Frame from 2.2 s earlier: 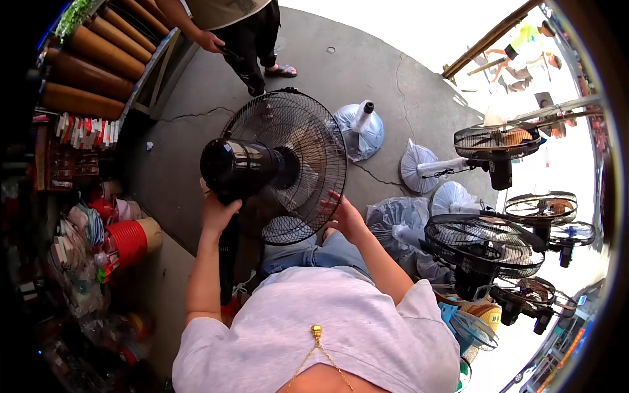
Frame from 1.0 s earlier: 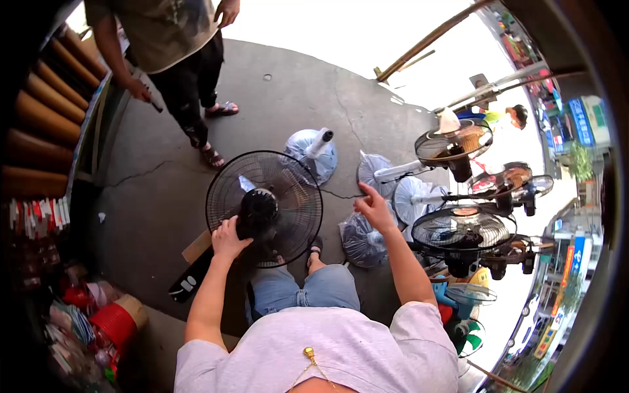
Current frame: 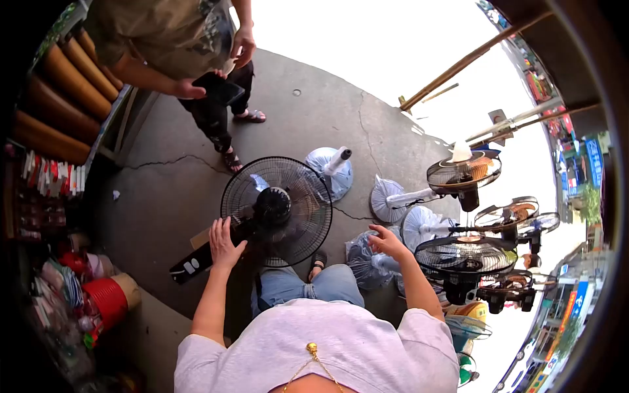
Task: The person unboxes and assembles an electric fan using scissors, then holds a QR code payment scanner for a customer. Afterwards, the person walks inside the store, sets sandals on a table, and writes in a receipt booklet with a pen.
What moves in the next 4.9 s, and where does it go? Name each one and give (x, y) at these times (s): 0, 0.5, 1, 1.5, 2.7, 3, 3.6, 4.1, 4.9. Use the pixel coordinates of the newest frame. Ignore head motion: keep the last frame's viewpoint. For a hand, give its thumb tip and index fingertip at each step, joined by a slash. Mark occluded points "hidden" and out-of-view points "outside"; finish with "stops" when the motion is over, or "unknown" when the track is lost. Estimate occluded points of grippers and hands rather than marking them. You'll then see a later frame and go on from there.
QR code payment device: hidden hidden hidden hidden (47, 329) (47, 329) hidden (74, 341) (75, 319)
left hand: (243, 242)/(227, 218) (258, 321)/(246, 321) (207, 322)/(202, 321) (263, 372)/(263, 371) (153, 390)/(153, 390) unknown
right hand: (368, 238)/(368, 227) (334, 269)/(333, 262) (316, 273)/(316, 269) (239, 288)/(237, 281) (76, 343)/(76, 341) (83, 352)/(82, 349) (137, 366)/(139, 363) (189, 387)/(193, 383) unknown

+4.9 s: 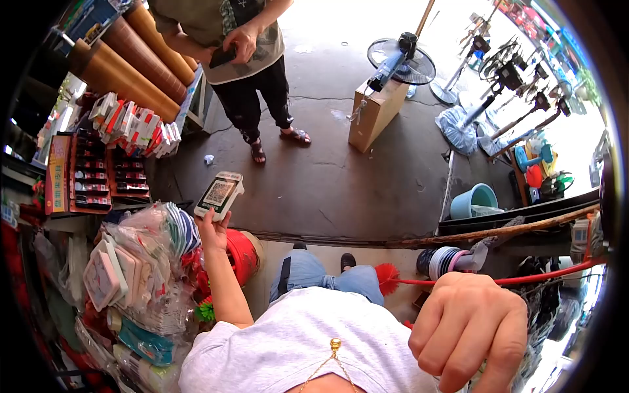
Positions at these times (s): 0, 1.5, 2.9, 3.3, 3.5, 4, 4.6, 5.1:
QR code payment device: (219, 195) (225, 200) (229, 205) (193, 239) (158, 314) (124, 335) hidden hidden
left hand: (211, 210)/(203, 204) (220, 214)/(207, 207) (224, 220)/(215, 216) (185, 264)/(175, 263) (154, 334)/(148, 335) (119, 344)/(114, 345) (149, 376)/(141, 383) outside
right hand: (506, 392)/outside (391, 279)/(389, 277) (369, 272)/(371, 267) (379, 266)/(379, 264) (376, 253)/(376, 251) (294, 290)/(295, 288) (298, 271)/(299, 265) (284, 310)/(283, 305)

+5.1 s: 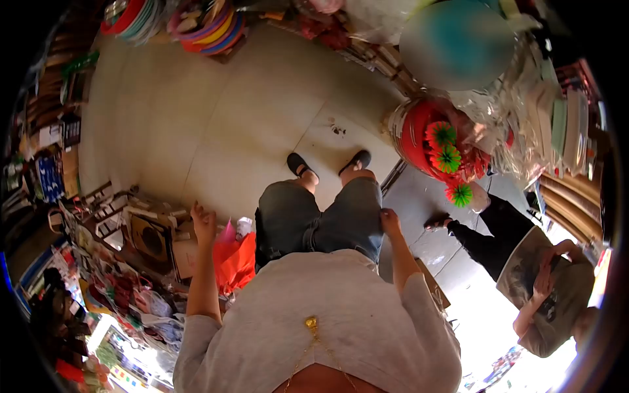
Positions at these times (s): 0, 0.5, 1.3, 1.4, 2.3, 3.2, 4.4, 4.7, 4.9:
left hand: (213, 211)/(196, 201) (194, 221)/(183, 216) (148, 245)/(143, 242) (119, 233)/(116, 233) (82, 203)/(81, 202) (52, 194)/(52, 195) (57, 182)/(60, 186) (57, 187)/(59, 191) (55, 197)/(57, 201)
right hand: (380, 212)/(382, 208) (361, 181)/(363, 180) (185, 80)/(191, 79) (171, 99)/(177, 96) (73, 98)/(78, 96) (41, 122)/(45, 119) (42, 156)/(44, 154) (39, 164)/(41, 163) (41, 153)/(43, 150)

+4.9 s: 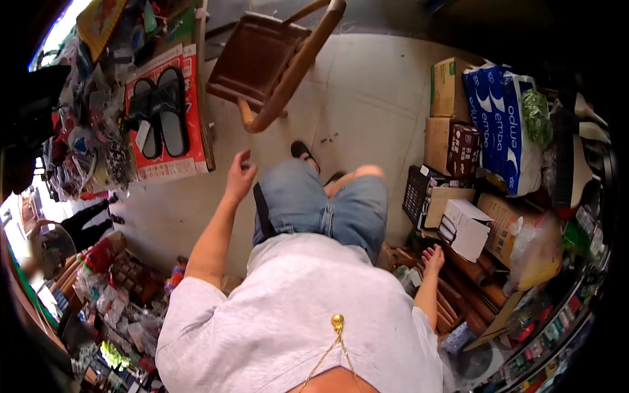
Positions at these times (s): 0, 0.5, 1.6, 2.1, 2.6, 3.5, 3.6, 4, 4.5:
wooden armchair: (263, 64) (263, 64) (263, 64) (272, 61) (325, 88) (207, 72) stops
black slide sandal: (145, 118) (145, 118) (145, 118) (145, 118) (145, 118) (145, 118) (145, 118) (141, 117) (110, 124)
black slide sandal: (172, 111) (172, 111) (172, 111) (172, 111) (172, 111) (172, 111) (172, 111) (169, 105) (129, 90)
left hand: (254, 166)/(247, 151) (310, 172)/(295, 169) (283, 167)/(279, 168) (270, 92)/(280, 92) (384, 184)/(388, 183) (185, 110)/(166, 120) (159, 119)/(143, 125) (136, 123)/(133, 123) (106, 125)/(105, 130)
right hand: (439, 241)/(433, 241) (512, 161)/(508, 162) (437, 63)/(435, 68) outside outside (210, 10)/(216, 13) (184, 30)/(190, 33) (154, 74)/(156, 76) (116, 64)/(120, 67)

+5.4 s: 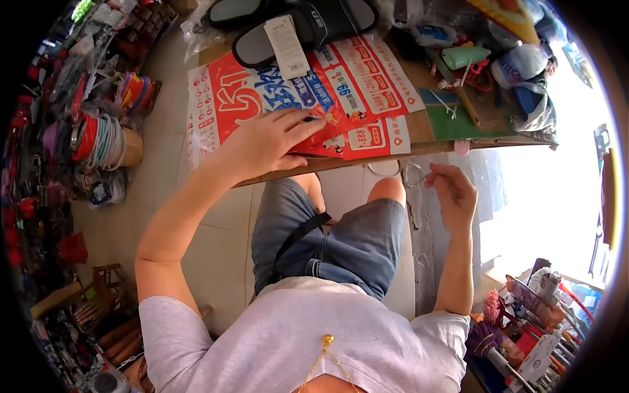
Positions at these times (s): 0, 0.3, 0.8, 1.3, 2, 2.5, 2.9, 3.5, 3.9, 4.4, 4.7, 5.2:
red advertising flyers: (305, 101) (295, 87) (296, 79) (292, 91) (296, 88) (290, 90) (281, 90) stops
brown cardboard sheet: (421, 128) (421, 128) (383, 114) (404, 129) (423, 123) (416, 125) stops
light blue receipt booklet: hidden hidden (285, 177) (285, 177) (274, 169) (295, 142) (284, 123) (253, 73) (289, 94) (281, 94) (260, 92) (256, 101)
orange pen: hidden hidden hidden hidden hidden hidden hidden hidden (437, 59) (441, 59) (412, 95) (397, 76)
left hand: (303, 161)/(325, 127) (298, 122)/(317, 114) (286, 98)/(312, 83) (285, 131)/(306, 110) (281, 128)/(307, 108) (285, 132)/(303, 114) (276, 139)/(293, 121) (225, 145)/(210, 105) (286, 146)/(284, 106) (276, 138)/(274, 115) (261, 126)/(258, 119) (306, 132)/(294, 92)
right hand: (436, 178)/(432, 168) (390, 190)/(386, 179) (369, 143)/(369, 143) (361, 165)/(360, 165) (279, 188)/(273, 154) (239, 175)/(225, 147) (263, 186)/(244, 173) (330, 65)/(356, 55) (438, 77)/(438, 67) (455, 69)/(456, 62) (435, 78)/(430, 73) (406, 65)/(405, 62)

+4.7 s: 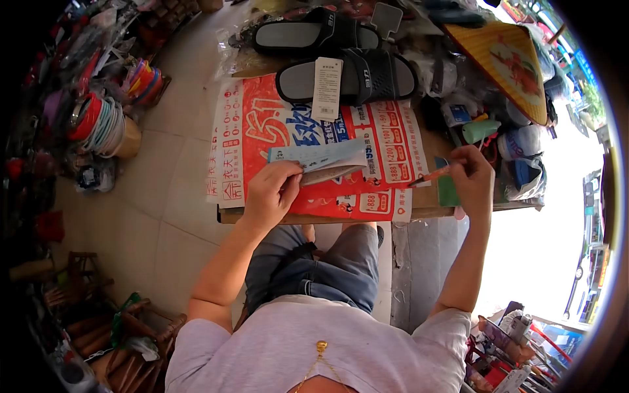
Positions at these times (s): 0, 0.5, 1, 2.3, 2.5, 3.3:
light blue receipt booklet: (317, 160) (312, 167) (316, 168) (307, 169) (309, 167) (288, 160)
orange pen: (433, 176) (428, 161) (428, 169) (379, 151) (378, 152) (346, 150)
left hand: (297, 179)/(297, 172) (338, 192)/(337, 155) (352, 180)/(346, 168) (311, 190)/(308, 153) (311, 185)/(307, 159) (204, 182)/(204, 182)
right hand: (456, 165)/(453, 159) (438, 153)/(437, 150) (423, 163)/(420, 159) (350, 197)/(365, 153) (351, 194)/(368, 154) (326, 184)/(336, 151)

